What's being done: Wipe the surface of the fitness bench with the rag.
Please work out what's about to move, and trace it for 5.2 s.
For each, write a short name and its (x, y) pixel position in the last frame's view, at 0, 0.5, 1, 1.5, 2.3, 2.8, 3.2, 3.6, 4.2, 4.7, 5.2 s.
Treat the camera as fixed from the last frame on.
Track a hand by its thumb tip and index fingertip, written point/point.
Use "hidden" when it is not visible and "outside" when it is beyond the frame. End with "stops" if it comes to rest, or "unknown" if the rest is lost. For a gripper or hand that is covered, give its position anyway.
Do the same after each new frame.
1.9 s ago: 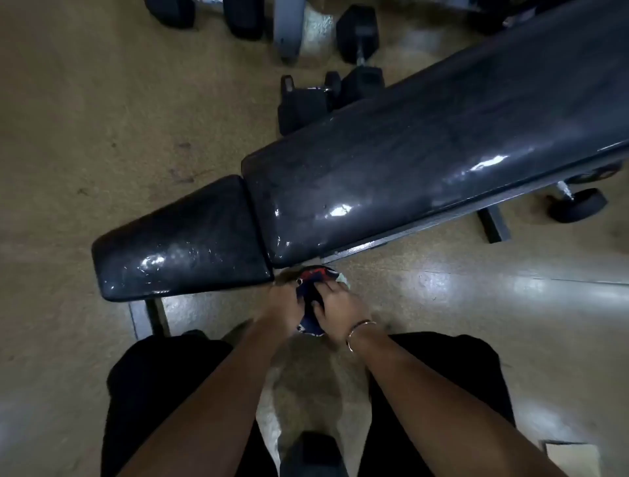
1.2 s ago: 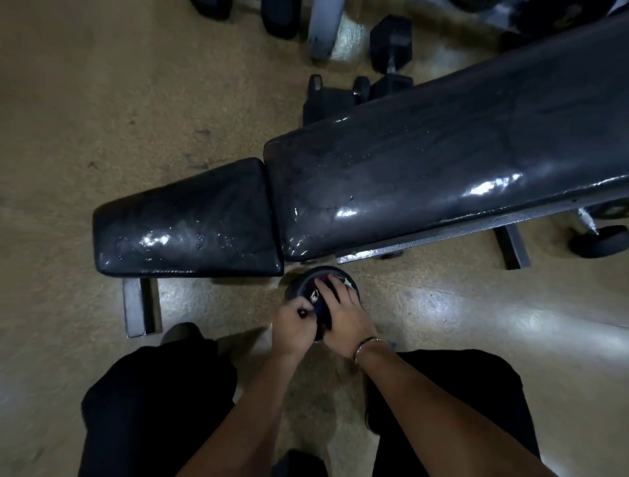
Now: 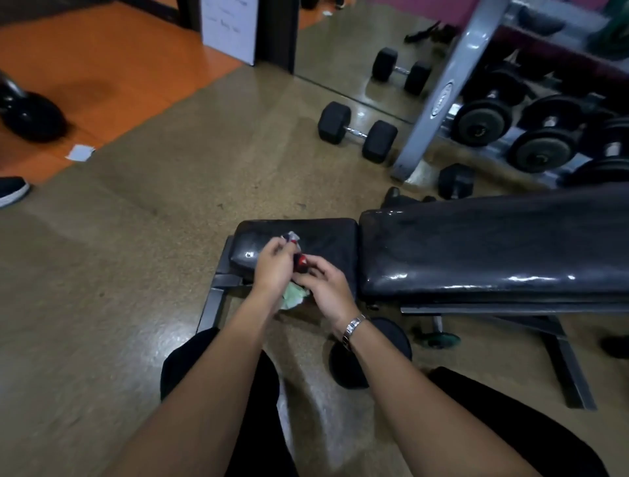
navy, red and mint patterned rag: (294, 269) (233, 244) (235, 245) (224, 235) (240, 242) (236, 245) (244, 245) (259, 257) (262, 241) (260, 236) (255, 231)
left hand: (294, 249)/(294, 253) (239, 247)/(241, 232) (239, 244)/(248, 236) (227, 239)/(234, 232) (244, 243)/(259, 237) (240, 247)/(255, 238) (251, 255)/(267, 247) (266, 268)/(283, 265) (269, 258)/(286, 245) (259, 249)/(270, 251) (274, 227)/(270, 220)
right hand: (296, 279)/(293, 261) (316, 283)/(316, 266) (313, 284)/(316, 265) (316, 276)/(313, 257) (317, 277)/(312, 256) (318, 279)/(313, 259) (319, 280)/(314, 261) (319, 277)/(313, 259) stops

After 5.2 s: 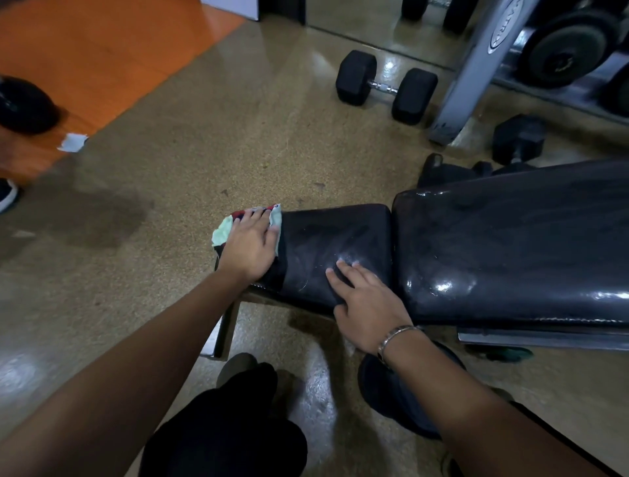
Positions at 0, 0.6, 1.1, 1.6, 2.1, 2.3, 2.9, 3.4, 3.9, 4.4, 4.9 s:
navy, red and mint patterned rag: (249, 231) (271, 226) (289, 287) (288, 264) (294, 222) (301, 218) (307, 254) (312, 298) (315, 239) (325, 218) (338, 289)
left hand: (272, 225)/(270, 213) (293, 231)/(297, 214) (314, 303)/(313, 274) (313, 268)/(308, 244) (318, 223)/(320, 207) (324, 214)/(325, 207) (332, 265)/(336, 241) (334, 315)/(335, 284) (340, 247)/(338, 223) (349, 220)/(351, 207) (365, 308)/(371, 281)
right hand: (339, 301)/(330, 264) (339, 300)/(330, 265) (352, 305)/(334, 264) (366, 319)/(353, 278) (373, 316)/(352, 277) (378, 313)/(349, 277) (393, 293)/(387, 272) (414, 295)/(406, 268) stops

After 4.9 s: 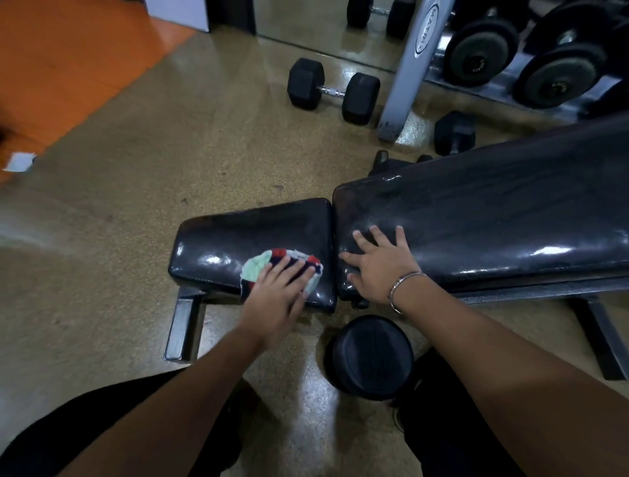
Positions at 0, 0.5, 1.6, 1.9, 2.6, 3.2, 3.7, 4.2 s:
navy, red and mint patterned rag: (281, 274) (288, 255) (302, 235) (300, 258) (328, 291) (342, 276) (338, 245) (341, 232)
left hand: (306, 289)/(311, 265) (313, 260)/(311, 238) (330, 247)/(334, 228) (330, 275)/(334, 250) (333, 272)/(340, 267) (366, 278)/(356, 250) (355, 238)/(343, 219) (360, 226)/(351, 207)
right hand: (347, 270)/(340, 248) (348, 269)/(339, 248) (347, 269)/(338, 248) (347, 270)/(339, 248) (375, 238)/(364, 224) (440, 240)/(438, 226) (436, 238)/(433, 219) (437, 239)/(433, 222)

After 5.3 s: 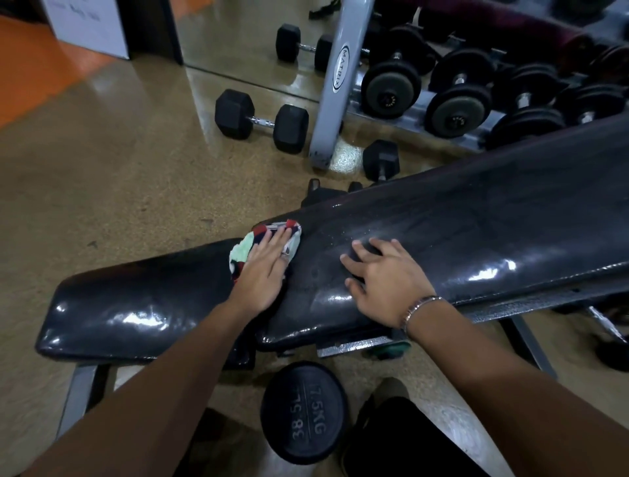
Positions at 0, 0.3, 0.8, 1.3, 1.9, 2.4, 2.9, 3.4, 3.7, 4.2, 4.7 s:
navy, red and mint patterned rag: (265, 249) (272, 248) (265, 246) (276, 270) (294, 294) (280, 282) (314, 294) (305, 301) (307, 289) (289, 247) (300, 250)
left hand: (282, 253)/(288, 229) (289, 252)/(294, 227) (281, 247)/(287, 223) (290, 281)/(303, 253) (323, 298)/(322, 267) (306, 282)/(307, 257) (347, 303)/(350, 273) (329, 321)/(342, 294) (334, 305)/(341, 276) (312, 253)/(320, 234) (327, 257)/(333, 236)
right hand: (347, 277)/(341, 251) (346, 276)/(341, 252) (346, 277)/(342, 252) (346, 278)/(341, 253) (396, 254)/(386, 228) (404, 265)/(396, 236) stops

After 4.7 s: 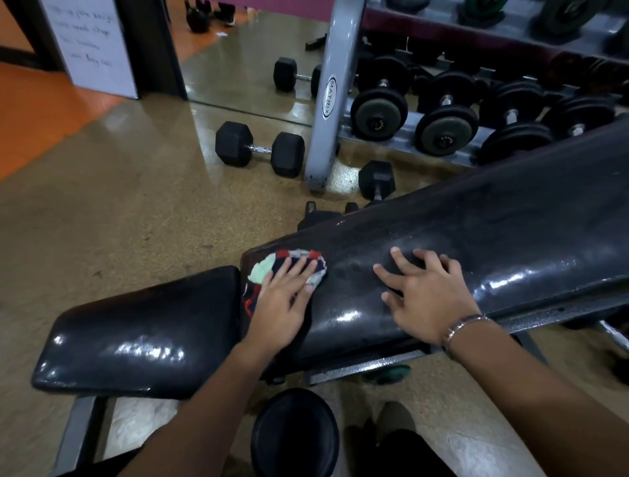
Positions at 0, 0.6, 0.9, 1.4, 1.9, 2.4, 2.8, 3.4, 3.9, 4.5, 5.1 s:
navy, red and mint patterned rag: (284, 276) (281, 244) (295, 240) (294, 240) (286, 259) (310, 256) (315, 279) (339, 311) (320, 295) (340, 305) (332, 258)
left hand: (310, 283)/(317, 261) (308, 235)/(311, 222) (318, 242)/(326, 227) (321, 234)/(325, 219) (308, 264)/(315, 245) (342, 260)/(349, 248) (342, 283)/(351, 271) (368, 317)/(375, 286) (347, 294)/(333, 258) (371, 316)/(360, 274) (355, 265)/(357, 235)
right hand: (383, 290)/(375, 260) (395, 280)/(396, 274) (412, 265)/(420, 266) stops

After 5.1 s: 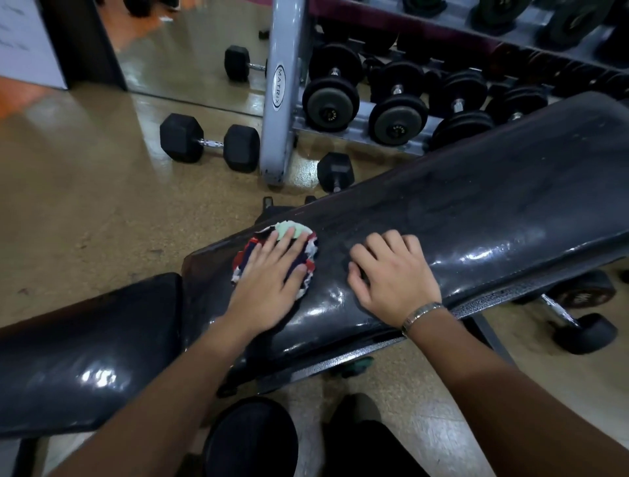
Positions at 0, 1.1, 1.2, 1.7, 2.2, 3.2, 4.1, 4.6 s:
navy, red and mint patterned rag: (276, 258) (299, 216) (310, 221) (292, 226) (327, 237) (348, 278) (350, 260) (350, 277)
left hand: (301, 263)/(303, 232) (325, 212)/(322, 190) (335, 224)/(337, 198) (312, 230)/(316, 205) (355, 240)/(355, 208) (376, 292)/(384, 253) (375, 273)/(386, 238) (386, 285)/(351, 244)
right hand: (358, 262)/(365, 258) (356, 261)/(366, 257) (356, 262)/(366, 259) (411, 250)/(409, 247) (440, 270)/(434, 257) (438, 269)/(433, 256) (444, 269)/(432, 250) (445, 253)/(433, 242)

